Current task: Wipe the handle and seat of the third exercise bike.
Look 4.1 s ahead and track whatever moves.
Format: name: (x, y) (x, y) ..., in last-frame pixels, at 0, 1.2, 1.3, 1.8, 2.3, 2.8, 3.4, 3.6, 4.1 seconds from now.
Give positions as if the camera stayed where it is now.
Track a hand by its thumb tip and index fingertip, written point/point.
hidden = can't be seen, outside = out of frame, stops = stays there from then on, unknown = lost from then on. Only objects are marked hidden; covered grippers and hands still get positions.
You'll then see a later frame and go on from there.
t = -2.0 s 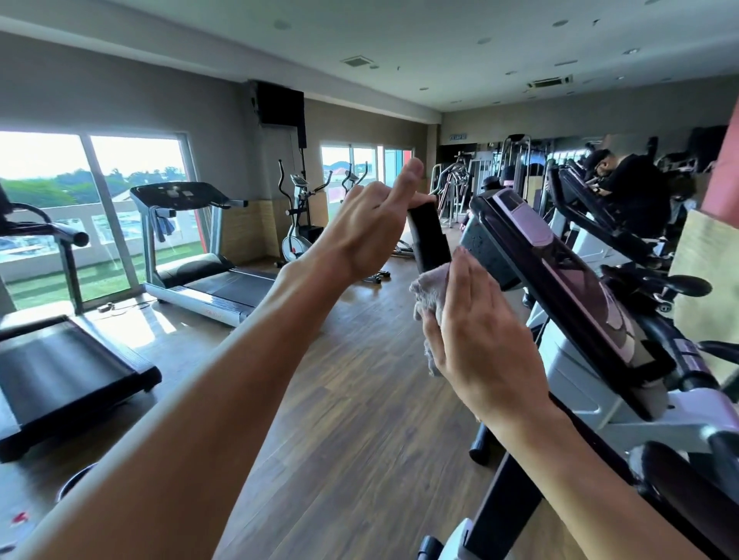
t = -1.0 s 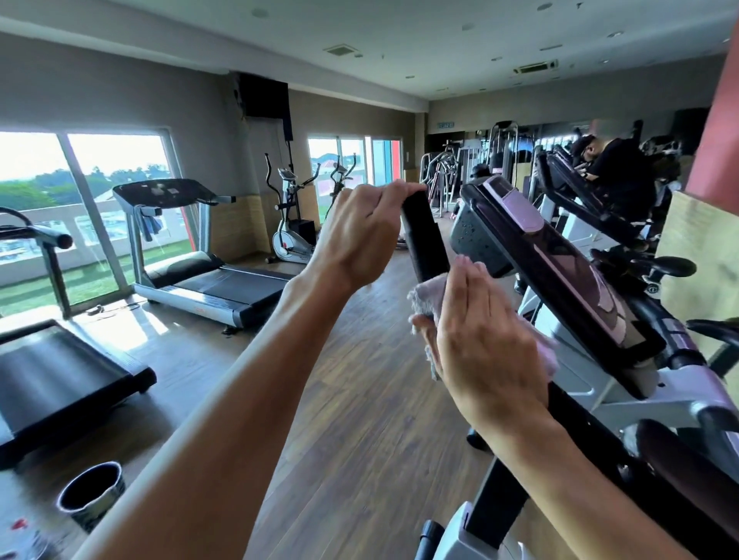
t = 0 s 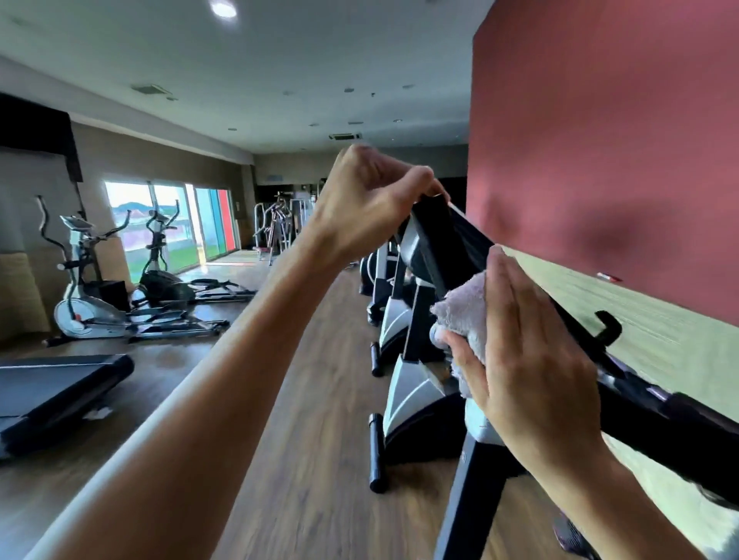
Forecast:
light gray cleaning cloth: (468, 321) (441, 263) (440, 249) (444, 265) (449, 278) (433, 284) (471, 319) (431, 265) (430, 302)
left hand: (427, 170)/(444, 193) (394, 189)/(440, 198) (396, 189)/(442, 196) (398, 184)/(452, 211) (394, 185)/(432, 197) (394, 172)/(427, 193) (408, 184)/(427, 223) (406, 188)/(434, 197) (401, 204)/(432, 190)
right hand: (456, 316)/(508, 257) (447, 250)/(445, 203) (446, 242)/(441, 197) (458, 254)/(432, 207) (469, 276)/(436, 229) (440, 279)/(435, 235) (479, 314)/(495, 295) (450, 273)/(470, 255) (454, 297)/(448, 257)

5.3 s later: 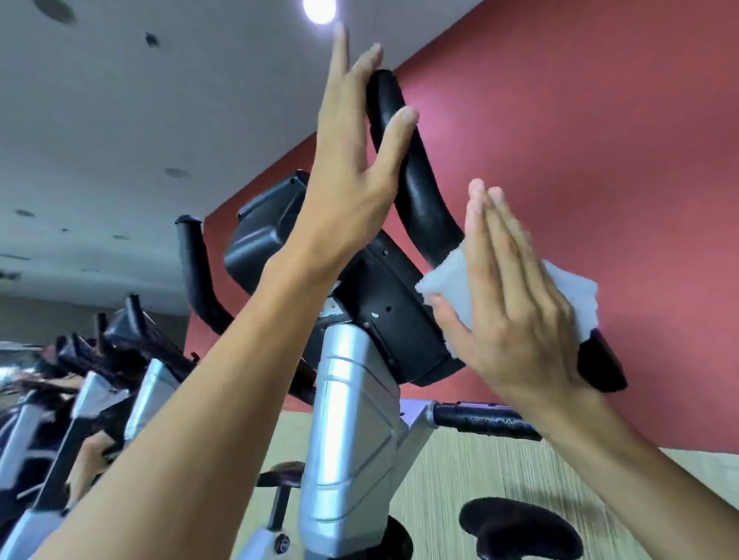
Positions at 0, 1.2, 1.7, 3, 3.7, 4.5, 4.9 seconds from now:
light gray cleaning cloth: (502, 298) (614, 418) (613, 430) (509, 393) (551, 407) (516, 400) (508, 402)
left hand: (403, 116)/(387, 81) (529, 304)/(507, 233) (547, 334)/(532, 272) (437, 426)/(427, 391) (437, 435)/(434, 398) stops
right hand: (441, 264)/(487, 196) (576, 379)/(623, 354) (575, 396)/(633, 371) (449, 422)/(450, 379) (495, 427)/(487, 386) (456, 425)/(473, 392) (447, 427)/(463, 403)

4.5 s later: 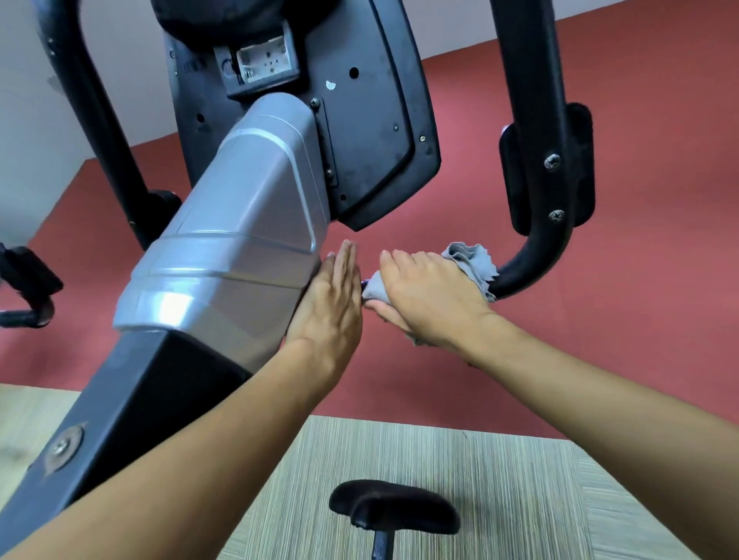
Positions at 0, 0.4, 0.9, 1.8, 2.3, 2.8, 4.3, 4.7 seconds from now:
light gray cleaning cloth: (456, 272) (449, 269) (460, 272) (535, 282) (515, 299) (556, 139) outside outside
left hand: (355, 303)/(365, 253) (354, 302)/(359, 256) (358, 300)/(366, 255) (462, 299)/(447, 261) (524, 233)/(491, 217) outside outside outside
right hand: (380, 303)/(407, 267) (369, 302)/(394, 276) (378, 299)/(395, 251) (495, 258)/(586, 211) (525, 258)/(571, 253) (500, 98)/(593, 31) outside outside

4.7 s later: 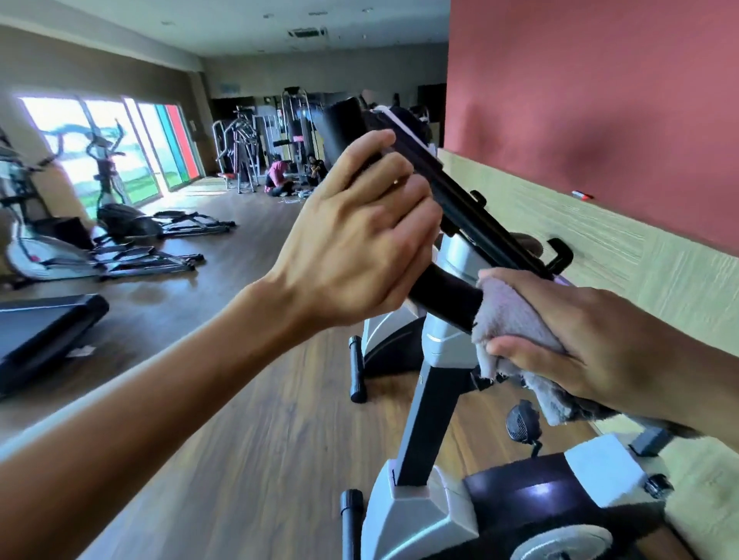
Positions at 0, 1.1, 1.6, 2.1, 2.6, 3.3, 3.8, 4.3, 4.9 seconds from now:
light gray cleaning cloth: (514, 335) (564, 340) (643, 340) (666, 371) (684, 388) (671, 389) (663, 387) (719, 334) (687, 373)
left hand: (425, 213)/(407, 215) (456, 223)/(432, 232) (526, 266)/(499, 300) (507, 273)/(487, 310) (512, 275)/(498, 307) (510, 270)/(500, 292) (516, 271)/(499, 296) (590, 284)/(564, 304) (584, 311)/(538, 339)
right hand: (494, 339)/(475, 277) (523, 321)/(508, 313) (647, 325)/(586, 314) (681, 367)/(600, 303) (719, 373)/(622, 317) (707, 362)/(592, 312) (695, 373)/(591, 316) (720, 347)/(679, 299) (727, 413)/(648, 372)

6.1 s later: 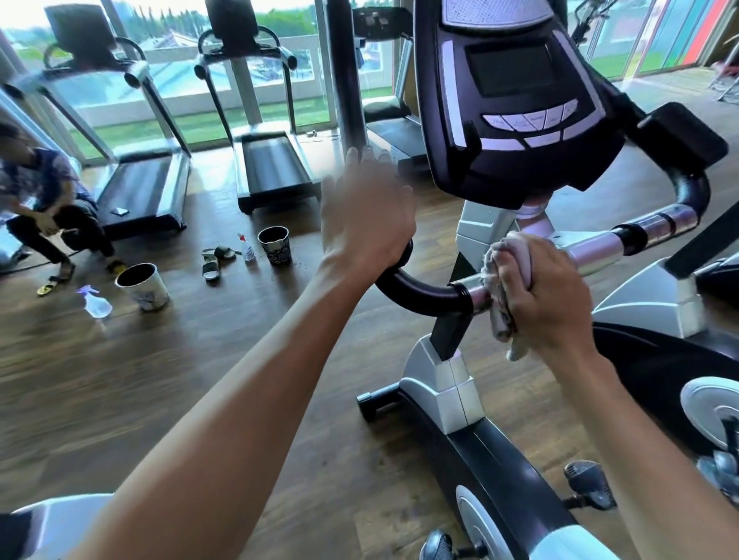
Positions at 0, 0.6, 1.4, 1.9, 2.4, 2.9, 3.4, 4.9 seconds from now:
light gray cleaning cloth: (508, 289) (457, 297) (509, 280) (512, 281) (480, 289) (500, 280) (506, 276) (425, 296)
left hand: (398, 186)/(378, 154) (399, 194)/(369, 145) (403, 197)/(370, 145) (405, 206)/(370, 151) (408, 208)/(373, 150) (406, 212)/(373, 152) (410, 211)/(374, 153) (396, 197)/(384, 153)
right hand: (496, 254)/(497, 250) (431, 277)/(444, 275) (515, 241)/(508, 251) (504, 239)/(511, 259) (480, 253)/(480, 262) (487, 255)/(486, 255) (505, 247)/(506, 259) (406, 299)/(421, 277)

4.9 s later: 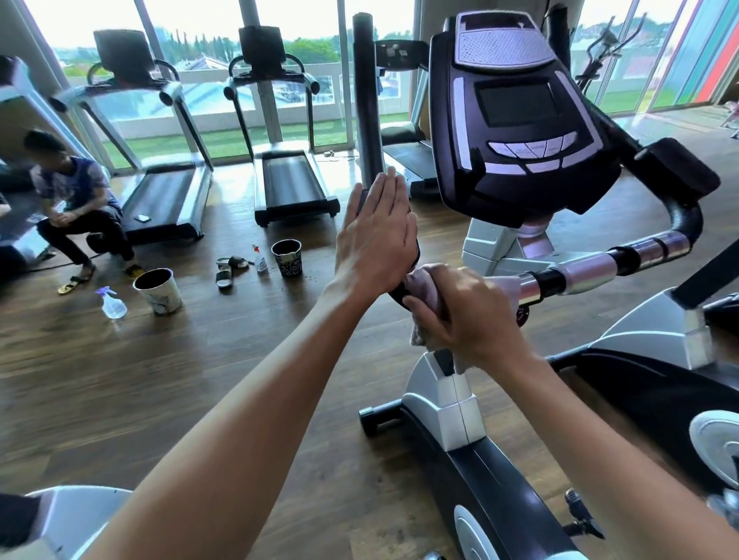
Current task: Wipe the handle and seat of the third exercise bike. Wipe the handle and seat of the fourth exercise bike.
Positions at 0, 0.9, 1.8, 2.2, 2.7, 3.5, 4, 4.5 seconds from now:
light gray cleaning cloth: (430, 300) (260, 260) (352, 150) (429, 131) (517, 134) (599, 96) (561, 57) (570, 67)
left hand: (408, 210)/(399, 172) (233, 233)/(239, 241) (351, 146)/(351, 152) (435, 130)/(437, 136) (518, 142)/(514, 133) (583, 103)/(625, 77) (573, 19)/(565, 27) (573, 41)/(568, 36)
right hand: (412, 301)/(427, 284) (251, 243)/(257, 231) (353, 136)/(362, 131) (432, 119)/(448, 115) (523, 123)/(535, 120) (590, 91)/(600, 88) (551, 15)/(560, 2) (551, 18)/outside

